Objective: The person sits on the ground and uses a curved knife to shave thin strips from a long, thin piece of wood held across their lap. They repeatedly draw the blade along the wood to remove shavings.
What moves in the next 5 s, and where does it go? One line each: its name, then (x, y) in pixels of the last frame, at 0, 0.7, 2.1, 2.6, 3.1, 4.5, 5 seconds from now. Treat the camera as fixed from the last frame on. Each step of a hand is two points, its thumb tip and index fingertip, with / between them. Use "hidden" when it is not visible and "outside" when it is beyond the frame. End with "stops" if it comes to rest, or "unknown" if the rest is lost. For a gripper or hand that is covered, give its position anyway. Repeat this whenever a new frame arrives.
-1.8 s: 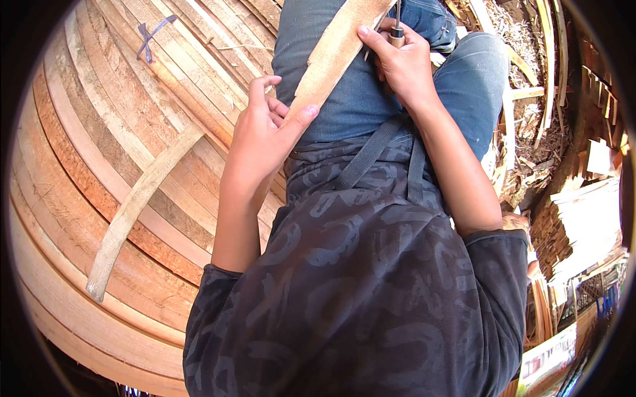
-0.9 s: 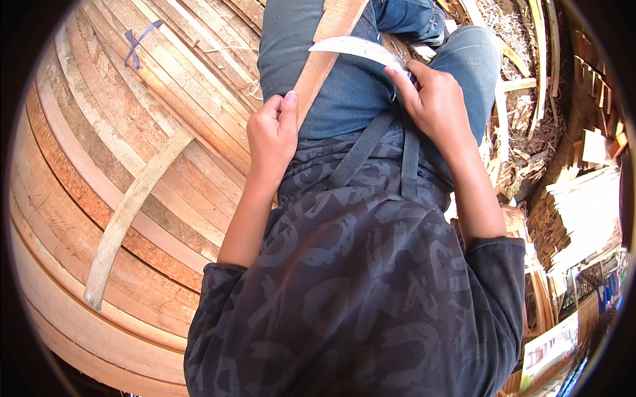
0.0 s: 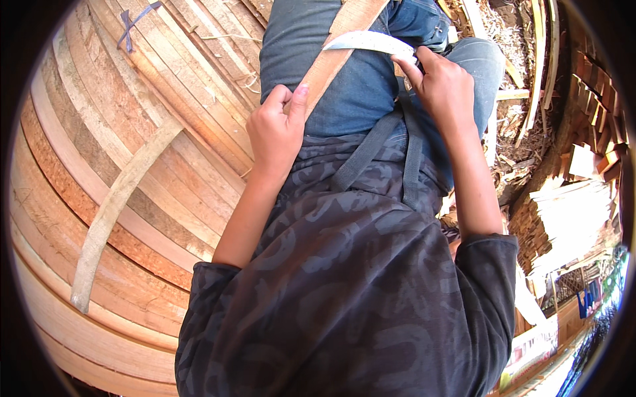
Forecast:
long thin wooden slat: (340, 42) (347, 37) (345, 36) (351, 33) (347, 34) (344, 40) (343, 43)
curved knife: (386, 44) (529, 50) (389, 28) (542, 8) (452, 26) (539, 35) (376, 51)
left hand: (305, 87)/(292, 109) (306, 85)/(294, 107) (303, 87)/(290, 109) (307, 81)/(292, 101) (324, 98)/(293, 107) (324, 104)/(298, 108) (331, 99)/(295, 108)
right hand: (394, 59)/(425, 68) (526, 61)/(526, 75) (397, 45)/(430, 58) (542, 16)/(539, 42) (448, 39)/(450, 63) (533, 47)/(532, 77) (379, 69)/(417, 76)

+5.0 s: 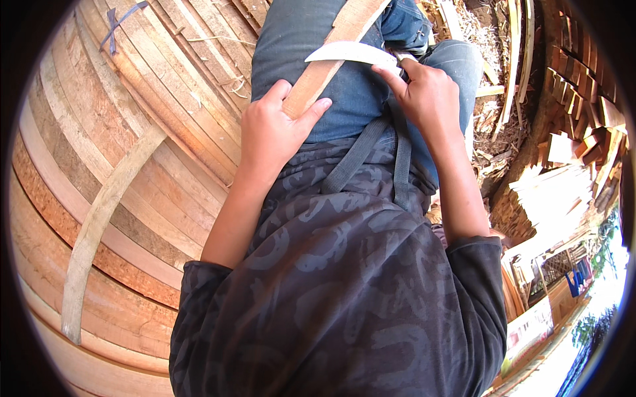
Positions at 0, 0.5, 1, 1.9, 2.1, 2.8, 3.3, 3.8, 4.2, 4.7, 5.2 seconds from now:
long thin wooden slat: (338, 46) (340, 45) (334, 39) (336, 42) (336, 42) (335, 37) (328, 39) (329, 36) (315, 38) (302, 42) (297, 43)
curved knife: (368, 54) (516, 37) (386, 48) (525, 45) (430, 30) (494, 29) (377, 31) (507, 24) (385, 29) outside (336, 12)
left hand: (325, 102)/(288, 111) (327, 102)/(289, 108) (317, 95)/(288, 108) (325, 93)/(291, 105) (324, 91)/(292, 105) (325, 84)/(305, 94) (318, 83)/(306, 92) (313, 85)/(303, 95) (297, 67)/(279, 100) (286, 54)/(268, 94) (281, 48)/(266, 90)
right hand: (372, 71)/(406, 77) (515, 48)/(516, 76) (392, 67)/(415, 84) (520, 55)/(516, 78) (434, 49)/(447, 68) (491, 38)/(489, 63) (384, 49)/(409, 55) (504, 33)/(500, 57) (388, 48)/(405, 63) outside/(420, 17) (344, 32)/(377, 44)

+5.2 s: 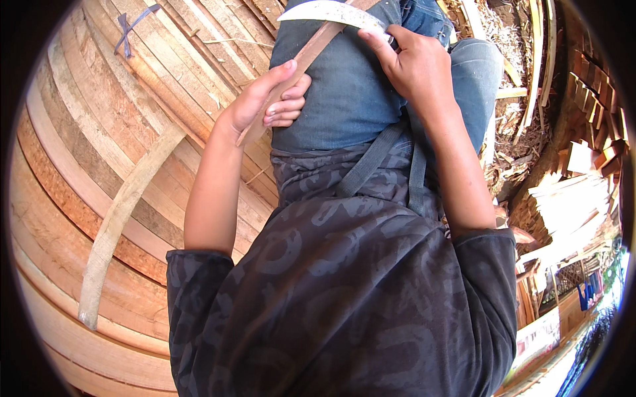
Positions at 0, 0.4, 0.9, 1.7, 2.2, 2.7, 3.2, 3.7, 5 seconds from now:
long thin wooden slat: (310, 50) (313, 47) (320, 51) (325, 56) (323, 56) (325, 62) (326, 58) (327, 56) (329, 50)
curved knife: (350, 16) outside (421, 3) (352, 52) (358, 37) outside (371, 37) (495, 8) outside
left hand: (294, 55)/(281, 96) (294, 55)/(280, 97) (283, 88)/(293, 110) (307, 106)/(310, 106) (304, 102)/(309, 102) (308, 112)/(311, 109) stops
right hand: (358, 37)/(393, 48) outside/(475, 20) (414, 8)/(434, 30) (356, 67)/(395, 69) (362, 53)/(401, 56) (421, 3)/(438, 32) (379, 58)/(414, 74) (492, 19)/(501, 47) outside

